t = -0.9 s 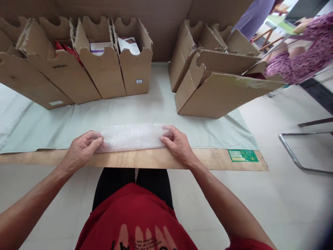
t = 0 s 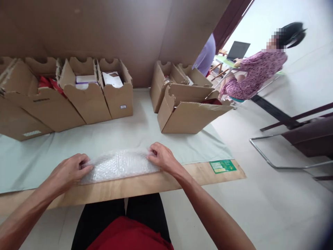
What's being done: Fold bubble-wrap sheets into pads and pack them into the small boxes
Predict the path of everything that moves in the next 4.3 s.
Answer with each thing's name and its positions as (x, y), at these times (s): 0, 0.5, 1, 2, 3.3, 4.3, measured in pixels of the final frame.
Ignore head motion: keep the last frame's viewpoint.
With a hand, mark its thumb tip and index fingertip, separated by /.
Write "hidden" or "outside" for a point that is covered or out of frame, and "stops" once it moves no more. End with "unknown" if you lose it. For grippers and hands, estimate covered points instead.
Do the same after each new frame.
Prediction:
bubble-wrap sheet: (120, 165) (131, 157) (124, 158) (125, 155) (125, 164) (274, 87)
left hand: (91, 165)/(82, 170) (117, 162)/(119, 150) (116, 176)/(122, 173) (117, 166)/(117, 154) (127, 169)/(127, 161) (182, 118)/(188, 120)
right hand: (150, 156)/(151, 156) (153, 162)/(153, 147) (142, 177)/(147, 147) (133, 172)/(128, 171) (133, 167)/(137, 163) (273, 90)/(279, 89)

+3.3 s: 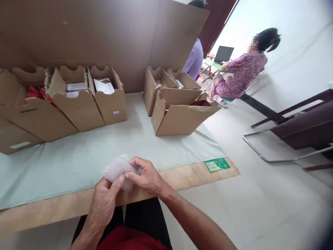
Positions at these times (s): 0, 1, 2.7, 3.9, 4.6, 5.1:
bubble-wrap sheet: (120, 170) (253, 88) hidden hidden hidden hidden
small cardboard box with dark red contents: (181, 114) (181, 114) (183, 117) (147, 139) (155, 124) (154, 123)
left hand: (122, 175)/(122, 167) (173, 120)/(179, 122) unknown
right hand: (127, 172)/(131, 168) (251, 90)/(257, 89) (201, 119)/(199, 112) (162, 158)/(167, 148) (156, 168)/(163, 151) (150, 155)/(154, 163)

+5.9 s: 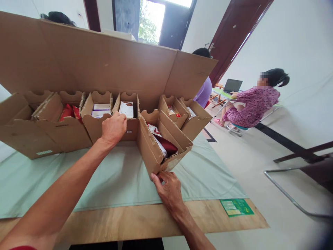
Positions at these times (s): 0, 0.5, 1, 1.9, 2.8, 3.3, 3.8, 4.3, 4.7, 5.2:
small cardboard box with dark red contents: (162, 142) (161, 138) (163, 138) (158, 133) (155, 121) (158, 120) (155, 113) stops
left hand: (125, 120)/(125, 117) (123, 116)/(122, 117) (123, 119)/(123, 119) (124, 120)/(125, 119) (142, 135)/(141, 131) (146, 131)/(146, 127) (127, 194)/(135, 176) (90, 131)/(91, 114) (86, 120)/(90, 116) (84, 122)/(89, 119)
right hand: (153, 171)/(155, 181) (156, 166)/(157, 176) (168, 165)/(174, 165) (150, 143)/(180, 131) (177, 122)/(175, 117) (180, 126)/(180, 116) (137, 122)/(135, 108) (135, 120)/(130, 118) (134, 122)/(131, 120) (137, 123)/(135, 121)

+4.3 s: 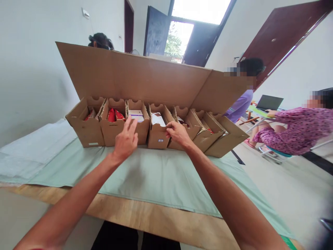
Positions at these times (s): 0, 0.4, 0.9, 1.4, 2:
small cardboard box with white patterned package: (159, 128) (159, 128) (161, 130) (208, 177) (194, 171)
left hand: (135, 135)/(138, 121) (131, 125)/(133, 122) (130, 127)/(132, 124) (160, 169)/(155, 147) (172, 198)/(163, 179)
right hand: (169, 130)/(165, 128) (168, 132)/(165, 130) (172, 133)/(170, 132) (268, 201)/(271, 182) (218, 197)/(218, 195)

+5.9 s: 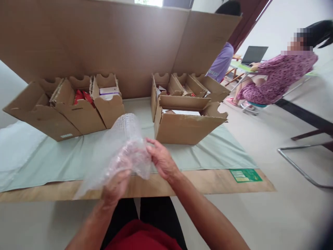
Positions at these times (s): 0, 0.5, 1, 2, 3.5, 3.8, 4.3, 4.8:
small cardboard box with white patterned package: (186, 122) (186, 122) (184, 122) (207, 122) stops
bubble-wrap sheet: (121, 154) (133, 165) (135, 166) (139, 167) (144, 172) (145, 171) (143, 172) (147, 172)
left hand: (132, 169)/(133, 158) (112, 180)/(113, 175) unknown
right hand: (146, 147)/(142, 144) (174, 150)/(172, 145) (211, 123)/(208, 119) (161, 166)/(158, 157) (189, 168)/(189, 172) (185, 166)/(186, 161) (183, 163)/(185, 155) (181, 162)/(185, 163)

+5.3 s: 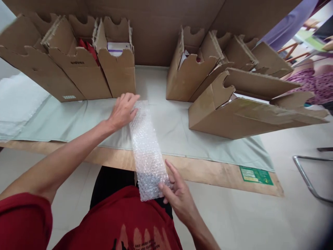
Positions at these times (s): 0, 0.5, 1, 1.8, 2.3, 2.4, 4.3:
bubble-wrap sheet: (147, 151) (144, 150) (141, 129) (141, 133) (144, 131) (143, 130) outside
left hand: (133, 110)/(137, 101) (133, 170)/(141, 158) (133, 143)/(132, 133) (132, 154)/(137, 150) (131, 139)/(130, 129) (131, 138)/(131, 127) (228, 111)/(251, 109)
right hand: (160, 181)/(164, 160) (161, 177)/(156, 171) (148, 136)/(152, 124) (152, 151)/(147, 152) (152, 140)/(152, 131) (149, 145)/(148, 135) outside

